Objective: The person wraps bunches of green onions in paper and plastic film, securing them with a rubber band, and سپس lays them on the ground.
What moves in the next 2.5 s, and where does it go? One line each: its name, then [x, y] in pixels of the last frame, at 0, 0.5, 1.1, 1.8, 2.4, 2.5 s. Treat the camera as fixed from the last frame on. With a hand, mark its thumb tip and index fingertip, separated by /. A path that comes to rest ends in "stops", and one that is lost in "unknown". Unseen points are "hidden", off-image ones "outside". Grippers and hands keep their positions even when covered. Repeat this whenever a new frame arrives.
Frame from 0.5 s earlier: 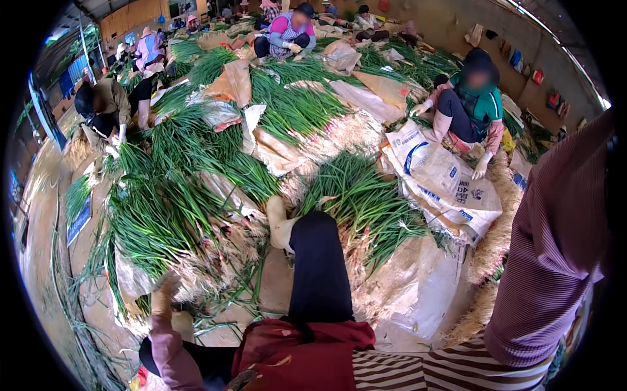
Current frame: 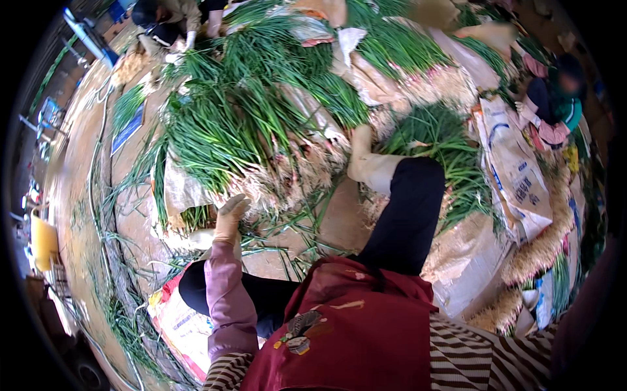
bunch of green onions: hidden hidden hidden [259, 115] [271, 109] [272, 108]
left hand: [242, 203]/[244, 197] [254, 201]/[253, 194] [291, 221]/[286, 208] [287, 230]/[285, 219] stops
right hand: [459, 139]/[449, 125] [436, 149]/[428, 141] [326, 110]/[322, 104] [301, 151]/[301, 149] [311, 149]/[314, 146] [312, 149]/[315, 146]

